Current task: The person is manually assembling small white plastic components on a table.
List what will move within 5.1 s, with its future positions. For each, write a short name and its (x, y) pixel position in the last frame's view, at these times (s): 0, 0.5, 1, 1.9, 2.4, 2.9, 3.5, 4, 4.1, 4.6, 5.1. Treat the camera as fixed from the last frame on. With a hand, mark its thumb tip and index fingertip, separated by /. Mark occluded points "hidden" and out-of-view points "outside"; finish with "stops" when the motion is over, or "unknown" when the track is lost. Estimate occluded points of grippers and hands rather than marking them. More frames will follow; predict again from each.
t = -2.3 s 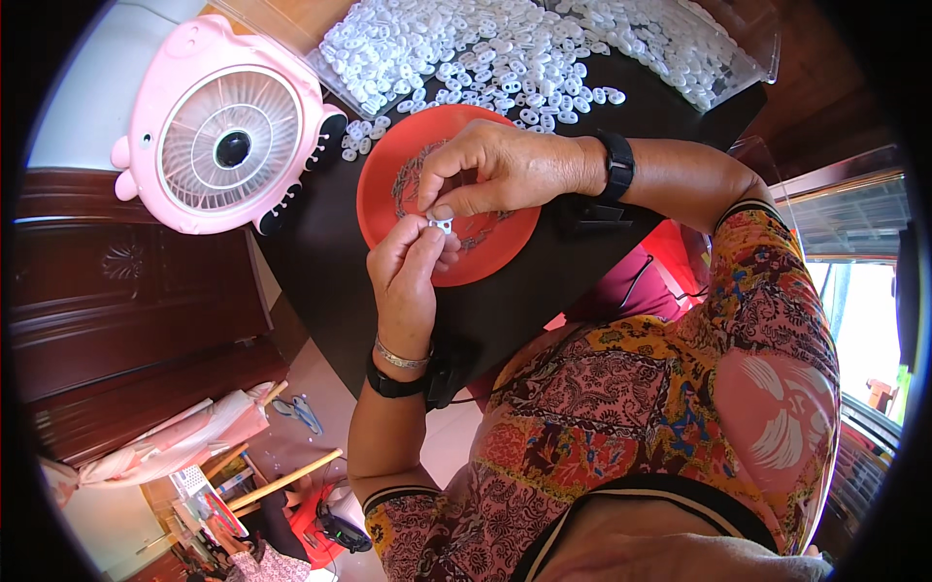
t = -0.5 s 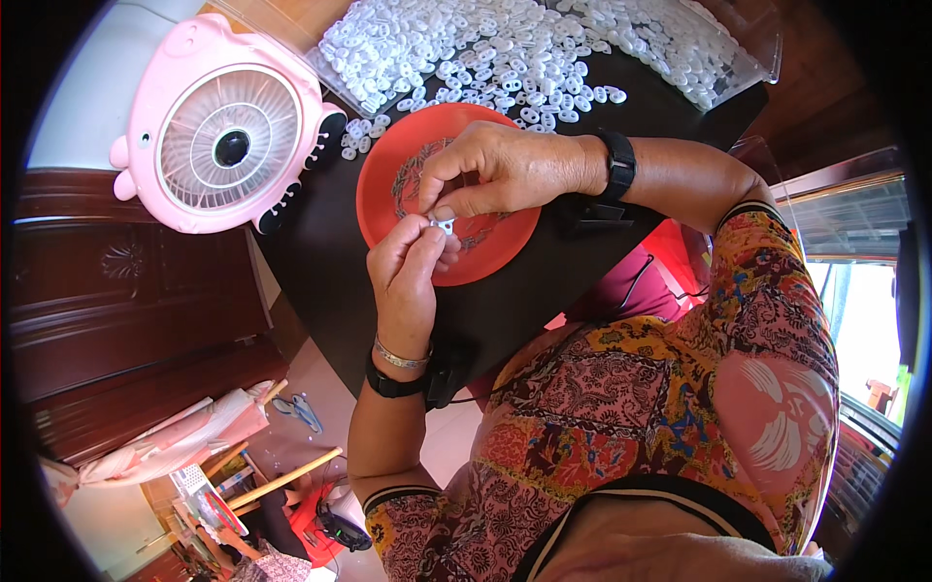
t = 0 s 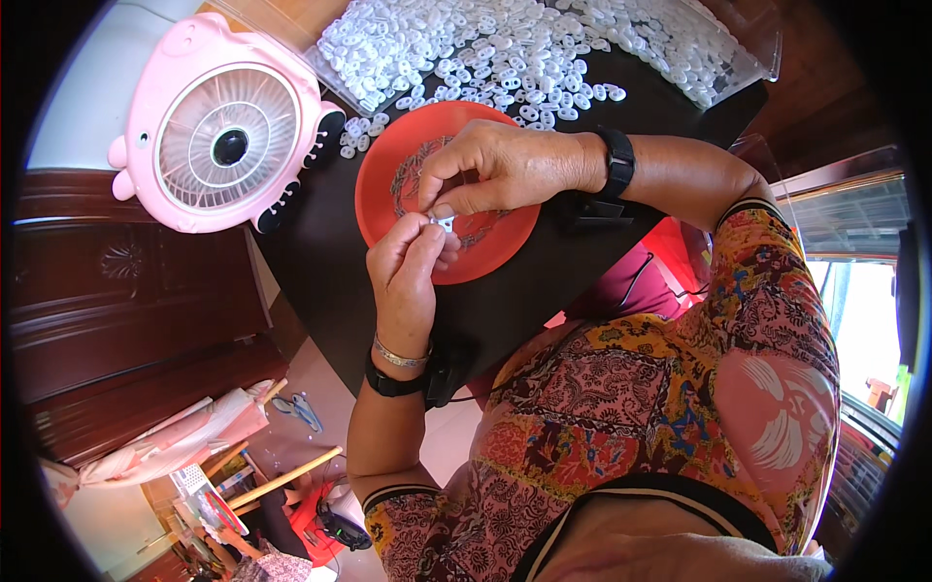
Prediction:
small white plastic piece with two holes: (443, 224) (443, 224) (444, 224) (472, 223) (469, 221) (471, 218) (434, 217) (429, 216) (427, 221) (429, 221) (397, 213)
small white plastic piece with metal pin: (441, 218) (443, 219) (443, 218) (468, 213) (470, 211) (472, 209) (433, 207) (431, 207) (435, 218) (431, 213) (431, 200)
right hand: (442, 220)/(430, 215) (441, 219)/(431, 214) (442, 219)/(433, 214) (439, 207)/(442, 201) (482, 229)/(468, 217) (481, 223)/(467, 207) (442, 209)/(422, 202) (439, 210)/(424, 203) (441, 217)/(426, 213) (440, 216)/(424, 212) (435, 202)/(417, 195)

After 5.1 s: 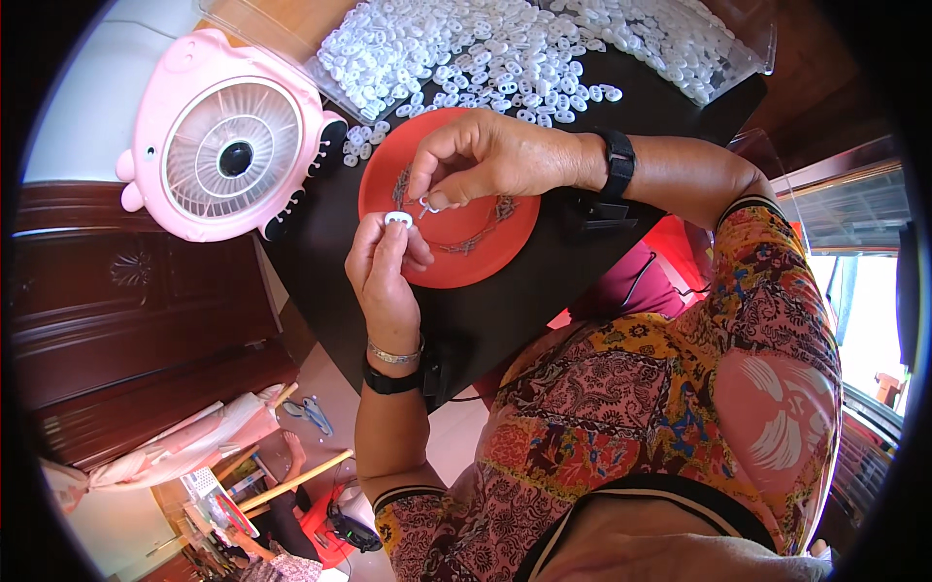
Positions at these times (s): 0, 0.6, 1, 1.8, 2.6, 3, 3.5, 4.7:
small white plastic piece with two holes: (398, 220) (416, 222) (417, 225) (430, 229) (436, 230) (439, 231) (426, 223) (423, 222)
small white plastic piece with metal pin: (430, 207) (427, 203) (429, 204) (438, 223) (447, 223) (453, 226) (446, 224) (443, 223)
left hand: (391, 220)/(410, 230) (413, 227)/(427, 232) (415, 230)/(428, 235) (425, 234)/(435, 246) (431, 237)/(442, 251) (432, 235)/(445, 244) (413, 228)/(433, 240) (416, 225)/(433, 232)
right hand: (434, 208)/(416, 201) (434, 204)/(417, 200) (434, 204)/(419, 201) (443, 223)/(431, 221) (449, 222)/(434, 223) (450, 224)/(436, 223) (447, 230)/(423, 222) (447, 237)/(424, 227)

